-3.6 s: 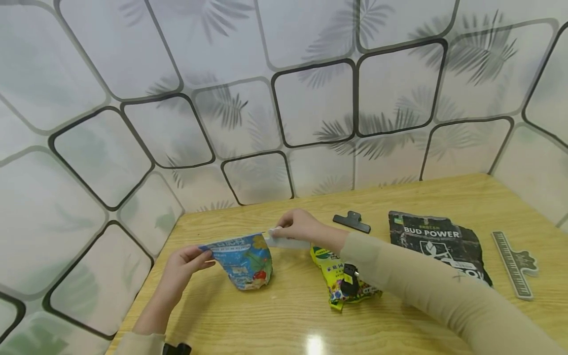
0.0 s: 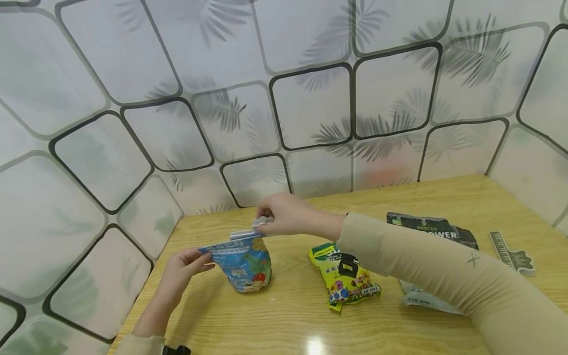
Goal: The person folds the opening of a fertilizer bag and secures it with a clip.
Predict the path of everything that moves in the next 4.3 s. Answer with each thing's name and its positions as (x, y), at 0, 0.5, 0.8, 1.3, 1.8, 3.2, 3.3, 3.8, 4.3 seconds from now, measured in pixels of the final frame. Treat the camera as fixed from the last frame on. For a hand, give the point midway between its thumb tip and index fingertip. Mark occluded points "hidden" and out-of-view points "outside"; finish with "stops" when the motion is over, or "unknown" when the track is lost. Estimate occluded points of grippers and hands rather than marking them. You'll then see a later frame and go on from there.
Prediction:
white bag clip: (260, 229) (256, 229) (252, 229) (247, 229) (237, 232) (228, 239) stops
right hand: (256, 227) (252, 226) (249, 226) (245, 229) (238, 231) (231, 241) (231, 242) (233, 244) (236, 245)

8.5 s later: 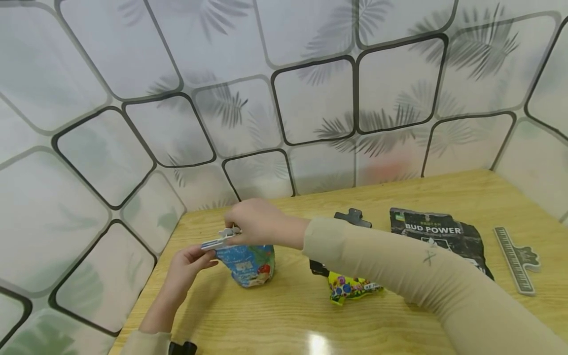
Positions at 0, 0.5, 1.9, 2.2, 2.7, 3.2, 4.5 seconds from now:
right hand: (231, 240) (239, 239) (264, 245) stops

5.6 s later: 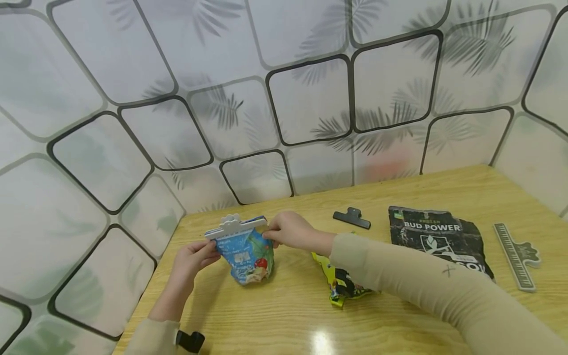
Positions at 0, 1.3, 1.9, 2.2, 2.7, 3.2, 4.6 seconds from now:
blue fertilizer bag: (246, 256) (247, 257) (248, 263) (249, 264) stops
white bag clip: (234, 227) (241, 223) (246, 226) (249, 229) (252, 231) (254, 234) (256, 237)
left hand: (218, 244) (222, 241) (225, 244) (227, 246) (230, 249) (231, 251) (235, 256)
right hand: (266, 241) (267, 240) (269, 245) (270, 247) (271, 251) stops

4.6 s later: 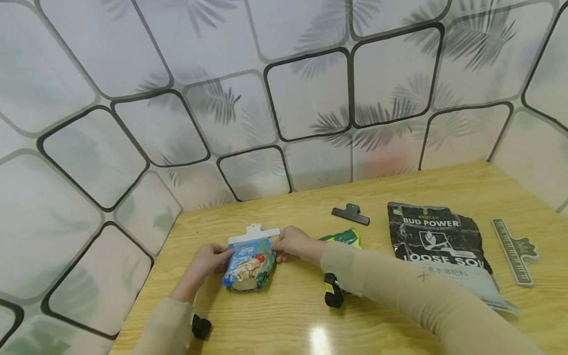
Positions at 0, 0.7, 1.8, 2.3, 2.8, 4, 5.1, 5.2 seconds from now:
left hand: (233, 253) (231, 255) (231, 258) (229, 257) (228, 256) (237, 243) (262, 238) (264, 237)
right hand: (271, 251) (273, 253) (274, 254) (276, 254) (278, 253) (290, 239) (309, 236) (311, 236)

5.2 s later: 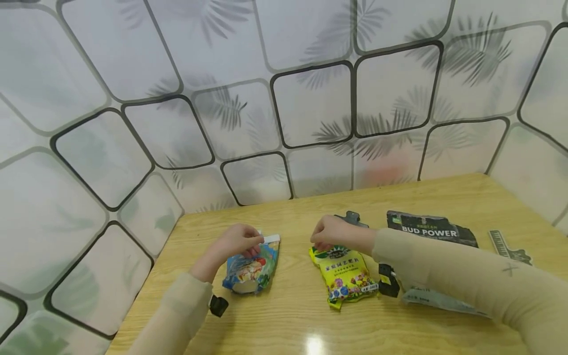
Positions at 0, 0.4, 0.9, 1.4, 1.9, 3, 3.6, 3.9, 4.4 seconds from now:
left hand: (264, 242) (273, 242) (282, 242) (292, 246) (300, 252) (308, 257) (312, 257) stops
right hand: (311, 242) (319, 242) (332, 239) (346, 240) (356, 240) (358, 246) stops

